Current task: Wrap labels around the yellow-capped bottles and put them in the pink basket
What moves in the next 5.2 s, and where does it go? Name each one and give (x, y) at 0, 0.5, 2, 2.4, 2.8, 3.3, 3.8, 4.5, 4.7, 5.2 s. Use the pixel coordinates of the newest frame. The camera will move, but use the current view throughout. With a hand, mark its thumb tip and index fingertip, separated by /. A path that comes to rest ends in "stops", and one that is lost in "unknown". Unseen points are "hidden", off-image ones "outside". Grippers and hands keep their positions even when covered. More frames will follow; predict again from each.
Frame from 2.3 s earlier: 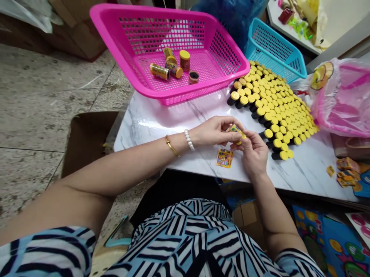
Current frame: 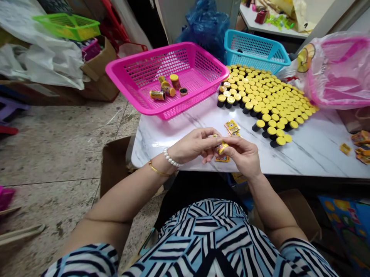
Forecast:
yellow-capped bottle with label: (221, 147) (163, 82) (173, 96) stops
yellow-capped black bottle: (258, 125) (258, 125) (258, 125) (258, 125) (258, 125) (258, 125) (257, 124) (243, 129) (240, 129) (248, 120)
yellow printed label sleeve: hidden (223, 153) (225, 144) (234, 145) (231, 144) (227, 137) (220, 132) (229, 129) (229, 130) (240, 120)
left hand: (227, 139)/(222, 144) (175, 88)/(169, 79) (223, 139)/(223, 140) (225, 136)/(225, 139) (228, 139)/(224, 139) (229, 142)/(227, 140) (221, 129)/(219, 131) (228, 125)/(227, 128) (229, 124)/(228, 129) (226, 118)/(224, 112)
right hand: (223, 150)/(222, 140) (262, 129)/(261, 125) (226, 145)/(223, 145) (240, 139)/(238, 150) (236, 140)/(233, 147) (228, 142)/(224, 129) (259, 125)/(255, 120) (245, 132)/(250, 123) (242, 133)/(246, 124) (248, 124)/(255, 113)

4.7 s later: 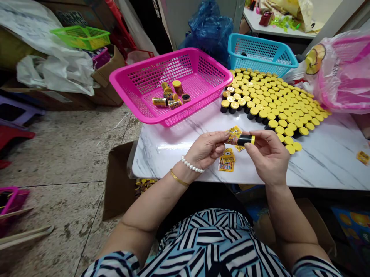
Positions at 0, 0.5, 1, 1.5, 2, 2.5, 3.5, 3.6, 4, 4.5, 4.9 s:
yellow-capped black bottle: (245, 139) (253, 129) (229, 125) (226, 127) (228, 131) (169, 91) (172, 108) stops
yellow printed label sleeve: (233, 139) (245, 129) (225, 124) (224, 126) (227, 131) (169, 90) hidden hidden hidden hidden hidden
yellow printed label sleeve: (227, 155) (227, 155) (227, 155) (227, 155) (227, 155) (227, 155) (233, 151) (235, 150) (237, 154) (235, 154) (230, 155)
left hand: (232, 134)/(231, 138) (229, 127)/(227, 119) (228, 131)/(229, 122) (227, 134)/(228, 125) (228, 121)/(225, 130) (188, 102)/(172, 80) (232, 150)/(226, 157) (227, 148)/(223, 152) (225, 151)/(223, 154) (229, 158)/(227, 157) (229, 159)/(226, 158)
right hand: (247, 144)/(252, 134) (254, 133)/(261, 122) (233, 132)/(234, 118) (228, 133)/(231, 124) (230, 133)/(231, 127) (251, 149)/(248, 145) (238, 153)/(237, 153) (238, 152)/(239, 153) (238, 151)/(238, 160) (234, 157)/(235, 161) (231, 160)/(230, 161)

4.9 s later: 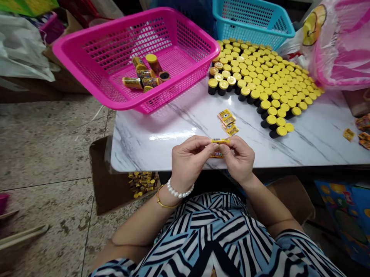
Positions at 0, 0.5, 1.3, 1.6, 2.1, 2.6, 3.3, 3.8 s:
yellow-capped black bottle: (279, 132) (277, 133) (234, 143) (232, 144) (243, 142) (234, 146) (232, 143) (225, 128)
yellow printed label sleeve: (220, 142) (216, 144) (218, 140) (219, 140) (220, 140) (220, 142) (222, 144) (217, 127)
left hand: (217, 146)/(214, 145) (215, 139)/(212, 142) (218, 137)/(217, 138) (217, 136)/(216, 138) (217, 135)/(215, 137) (218, 135)/(216, 139) (219, 137)/(221, 144) (225, 144)/(226, 130)
right hand: (220, 147)/(219, 148) (276, 132)/(287, 134) (237, 147)/(240, 137) (235, 148)/(237, 140) (250, 143)/(250, 133) (240, 139)/(239, 137) (234, 148)/(243, 138) (231, 139)/(238, 124)

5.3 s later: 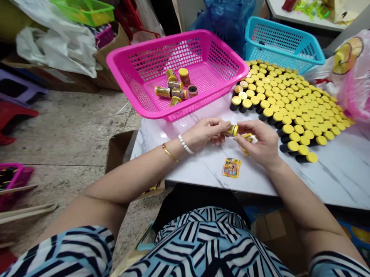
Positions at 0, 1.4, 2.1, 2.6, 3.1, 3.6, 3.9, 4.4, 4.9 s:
yellow-capped black bottle: (231, 130) (234, 132) (231, 134) (197, 82) stops
yellow-capped black bottle: (290, 147) (290, 147) (290, 147) (290, 147) (290, 147) (290, 147) (290, 147) (289, 148) (261, 149)
yellow printed label sleeve: (231, 167) (231, 167) (231, 167) (235, 169) (242, 157) (246, 145) (243, 147) (239, 150) (237, 142)
left hand: (236, 123)/(229, 132) (234, 121)/(230, 131) (232, 114)/(230, 131) (234, 167)/(233, 168) (240, 154)/(240, 155) (234, 135)/(229, 138) (239, 147)/(237, 147) (239, 148)/(237, 147) (237, 140)/(231, 142)
right hand: (237, 139)/(239, 125) (237, 140)/(239, 124) (230, 136)/(231, 120) (300, 121)/(295, 117) (243, 159)/(242, 158) (248, 144)/(249, 149) (244, 147)/(246, 151) (285, 149)/(297, 147) (267, 155)/(268, 143)

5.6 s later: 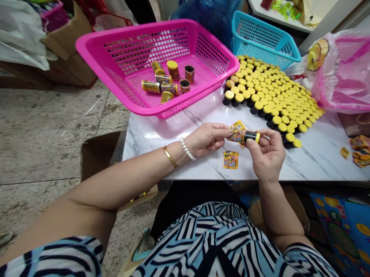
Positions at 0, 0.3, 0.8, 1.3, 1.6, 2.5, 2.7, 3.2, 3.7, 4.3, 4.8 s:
yellow-capped black bottle: (250, 136) (250, 140) (239, 138) (233, 137) (238, 140) (174, 94) stops
yellow-capped black bottle: (294, 144) (294, 144) (294, 144) (294, 144) (294, 144) (271, 147) (264, 146) stops
yellow printed label sleeve: (231, 159) (231, 159) (231, 159) (231, 159) (231, 159) (231, 159) (231, 157) (249, 142) (241, 141) (243, 139) (238, 136)
left hand: (238, 133)/(233, 136) (238, 130)/(234, 125) (239, 142)/(239, 134) (235, 147)/(236, 134) (240, 145)/(239, 141) (231, 158)/(231, 160) (232, 148)/(229, 151) (239, 137)/(234, 137) (238, 134)/(236, 134) (240, 140)/(237, 137) (237, 138)/(233, 138)
right hand: (248, 140)/(258, 134) (243, 146)/(259, 136) (243, 149)/(247, 135) (238, 144)/(239, 141) (241, 148)/(241, 137) (275, 150)/(282, 141) (264, 149)/(272, 138) (251, 142)/(247, 150) (246, 143)/(242, 153) (244, 144)/(240, 153) (240, 146)/(238, 148)

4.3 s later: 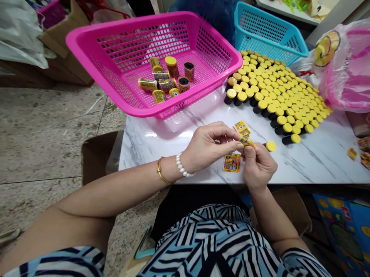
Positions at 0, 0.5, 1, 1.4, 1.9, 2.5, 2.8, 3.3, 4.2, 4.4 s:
yellow-capped black bottle: (268, 146) (268, 146) (268, 146) (270, 146) (258, 147) (246, 139) (246, 116) (232, 126) (227, 115) (229, 125)
yellow printed label sleeve: (247, 142) (243, 139) (244, 145) (237, 145) (242, 141) (236, 133) (237, 111) (226, 125) (225, 113) (228, 124)
left hand: (244, 144)/(241, 141) (240, 142)/(235, 141) (245, 156)/(238, 145) (243, 142)/(236, 143) (240, 137)/(232, 139) (240, 133)/(235, 136) (244, 104)/(234, 111) (233, 119)/(233, 110) (233, 112)/(227, 114) (232, 112)/(227, 120)
right hand: (248, 148)/(243, 157) (243, 149)/(241, 151) (237, 152)/(233, 156) (270, 148)/(275, 138) (265, 152)/(263, 142) (253, 156)/(257, 144) (253, 130)/(252, 116) (239, 129)/(237, 119) (235, 121)/(232, 106) (236, 122)/(235, 120)

